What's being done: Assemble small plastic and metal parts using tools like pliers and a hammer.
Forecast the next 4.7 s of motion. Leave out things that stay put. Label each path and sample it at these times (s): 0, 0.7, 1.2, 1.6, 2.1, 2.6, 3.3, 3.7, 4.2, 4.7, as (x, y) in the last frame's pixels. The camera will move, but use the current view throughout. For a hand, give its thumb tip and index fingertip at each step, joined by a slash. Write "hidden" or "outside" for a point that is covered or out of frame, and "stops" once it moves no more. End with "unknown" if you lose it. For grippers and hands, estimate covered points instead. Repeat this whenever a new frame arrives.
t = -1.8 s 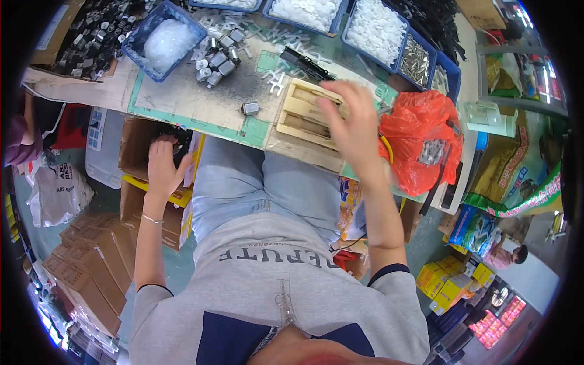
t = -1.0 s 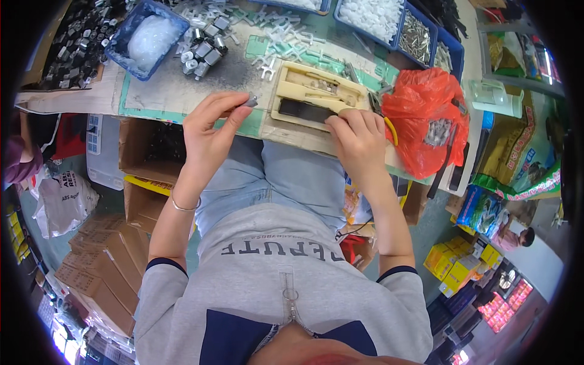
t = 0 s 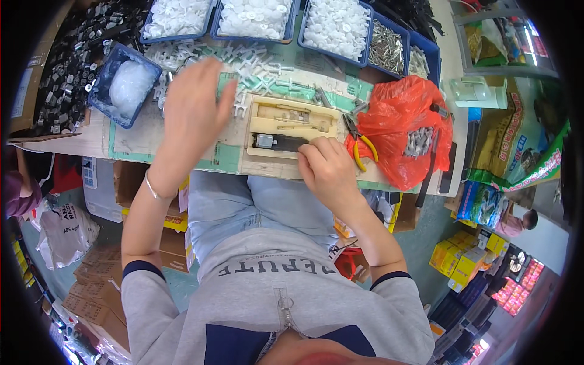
small white plastic gear: hidden hidden hidden hidden (309, 23) (330, 79) (302, 146) (280, 143) stops
thin metal axle pin: hidden hidden hidden hidden (358, 55) (338, 80) (304, 146) (280, 144) hidden hidden
left hand: (237, 90)/(223, 70) (232, 83)/(222, 75) (242, 76)/(238, 63) (307, 28)/(305, 23) (307, 25)/(302, 23) (310, 74)/(311, 71) (288, 151)/(282, 150) (267, 167)/(268, 154) (270, 161)/(277, 148) (274, 161)/(278, 149)
right hand: (303, 158)/(306, 157) (387, 72)/(388, 63) (384, 46)/(385, 48) (392, 42)/(393, 44) (367, 54)/(373, 51) (341, 85)/(357, 96) (313, 146)/(316, 138) (291, 147)/(293, 142) (290, 143)/(296, 133) (296, 140)/(301, 134)

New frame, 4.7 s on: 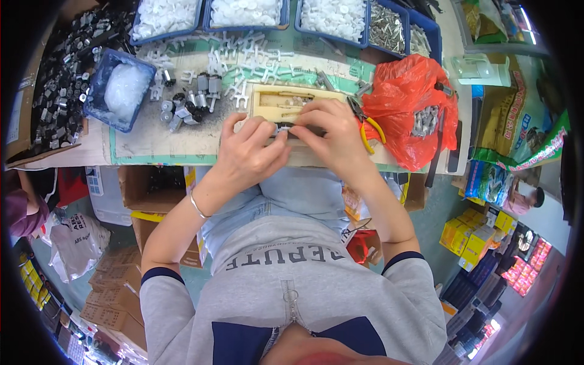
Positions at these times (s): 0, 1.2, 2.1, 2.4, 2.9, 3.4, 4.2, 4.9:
small white plastic gear: hidden (272, 22) (296, 113) (301, 125) (296, 130) (292, 134) stops
thin metal axle pin: hidden (371, 34) (305, 118) (306, 126) hidden hidden hidden hidden
left hand: (281, 149)/(285, 137) (269, 17)/(267, 21) (286, 116)/(290, 114) (295, 137)/(293, 128) (285, 164)/(295, 153) (294, 172)/(293, 142) (284, 150)/(285, 133) (183, 16)/(175, 18)
right hand: (302, 127)/(307, 121) (376, 30)/(382, 30) (305, 129)/(322, 130) (305, 135)/(318, 131) (307, 157)/(303, 147) (301, 145)/(300, 136) (381, 58)/(383, 46) (380, 29)/(386, 33)

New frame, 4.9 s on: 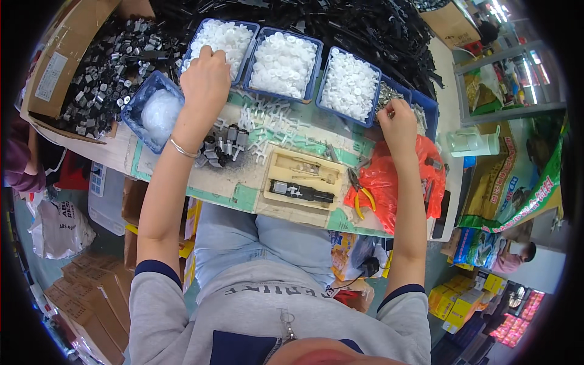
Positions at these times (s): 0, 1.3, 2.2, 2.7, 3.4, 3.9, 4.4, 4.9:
white plastic cam gear: hidden (314, 179) (306, 198) (309, 192) (304, 191) stops
thin metal axle pin: (387, 107) (321, 180) (304, 192) hidden hidden hidden hidden hidden
left hand: (227, 65)/(220, 64) (304, 187)/(308, 171) (301, 202)/(301, 171) (283, 205)/(295, 188) (286, 211)/(297, 197) (292, 218)/(301, 199) (257, 167)/(263, 158) (251, 163)/(258, 153)
right hand: (385, 108)/(390, 112) (325, 188)/(345, 198) (313, 205)/(318, 199) (316, 197)/(320, 195) (314, 199)/(317, 193) (311, 204)/(312, 193) (356, 154)/(360, 141) (334, 156)/(340, 152)

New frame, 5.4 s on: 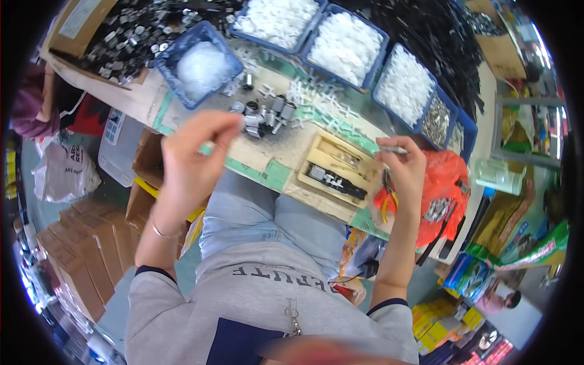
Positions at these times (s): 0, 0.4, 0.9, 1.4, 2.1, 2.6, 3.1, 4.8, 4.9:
gray plastic tube: (392, 149) (389, 141) (383, 152) (366, 180) (363, 196) (356, 189) (361, 191) stops
white forked plastic plunger: (242, 123) (249, 111) (258, 95) (341, 168) (351, 186) (336, 180) (341, 182) stops
black plastic gearbox cover: hidden hidden hidden hidden hidden hidden hidden (339, 210) (336, 198)
left hand: (233, 128)/(236, 115) (193, 79)/(200, 73) (235, 93)/(240, 86) (324, 159)/(328, 148) (322, 190)/(334, 181) (318, 190)/(333, 178) (318, 143)/(337, 121) (309, 216)/(326, 204) (309, 199)/(327, 187)
right hand: (382, 148)/(383, 139) (387, 148)/(390, 138) (377, 163)/(387, 147) (351, 200)/(365, 178) (354, 211)/(364, 201) (350, 203)/(356, 192) (386, 200)/(394, 198) (375, 227)/(395, 204) (450, 205)/(456, 198)

